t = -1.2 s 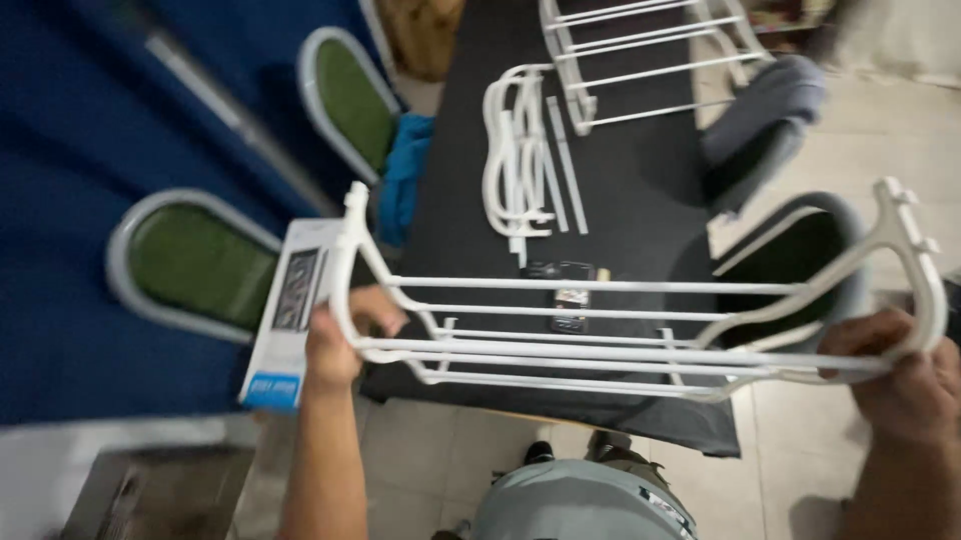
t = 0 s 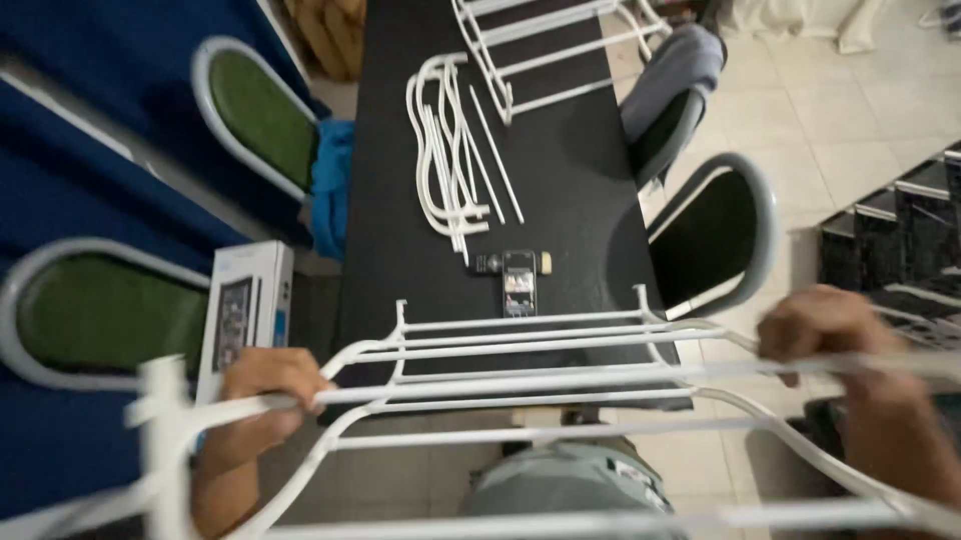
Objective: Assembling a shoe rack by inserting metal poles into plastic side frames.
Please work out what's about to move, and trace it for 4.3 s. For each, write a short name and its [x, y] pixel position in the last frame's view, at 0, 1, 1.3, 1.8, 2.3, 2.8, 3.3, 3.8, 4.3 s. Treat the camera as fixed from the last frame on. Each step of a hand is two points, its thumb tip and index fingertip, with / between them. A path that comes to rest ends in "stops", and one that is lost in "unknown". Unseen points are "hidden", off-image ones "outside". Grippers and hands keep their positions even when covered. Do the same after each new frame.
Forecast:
white plastic shoe rack section with metal poles: [548, 413] [534, 336] [530, 317] [534, 326] [572, 268] [562, 303] [556, 303] [540, 251] [546, 242]
left hand: [285, 422]/[318, 414] [305, 338]/[330, 349] [267, 322]/[308, 348] [273, 314]/[332, 286] [240, 366]/[301, 316] [293, 383]/[309, 348] [259, 375]/[303, 330] [306, 382]/[346, 391] [309, 398]/[371, 373]
right hand: [864, 361]/[797, 378] [779, 269]/[734, 277] [751, 261]/[703, 263] [791, 280]/[740, 245] [800, 205]/[787, 251] [886, 316]/[819, 292] [878, 284]/[849, 297] [829, 321]/[773, 288] [819, 332]/[777, 314]

